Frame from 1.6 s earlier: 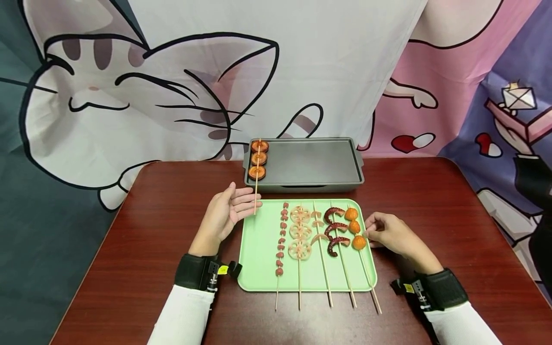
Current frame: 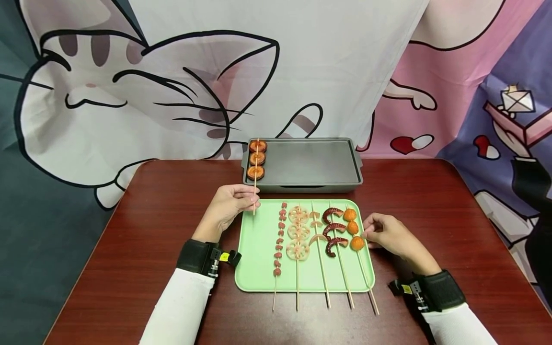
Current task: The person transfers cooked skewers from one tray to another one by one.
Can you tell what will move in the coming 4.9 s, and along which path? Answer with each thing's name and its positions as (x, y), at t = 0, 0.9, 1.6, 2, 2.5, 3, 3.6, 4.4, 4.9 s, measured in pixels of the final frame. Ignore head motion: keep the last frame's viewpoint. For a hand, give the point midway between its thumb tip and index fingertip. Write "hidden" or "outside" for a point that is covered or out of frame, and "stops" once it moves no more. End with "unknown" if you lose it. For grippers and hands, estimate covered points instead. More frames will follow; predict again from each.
mushroom skewer: (255, 172) (253, 177) (254, 179) (253, 183) (251, 189) (252, 200) (254, 216) (254, 235) (256, 246)
left hand: (250, 194) (247, 200) (249, 207) (249, 213) (245, 221) (245, 234) (246, 253) (245, 274) (247, 284)

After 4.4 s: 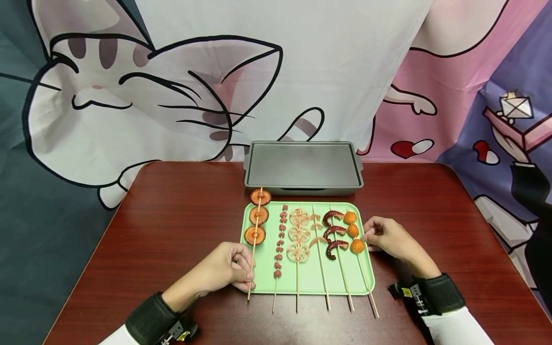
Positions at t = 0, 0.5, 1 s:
mushroom skewer: (255, 236) (257, 246) (256, 248)

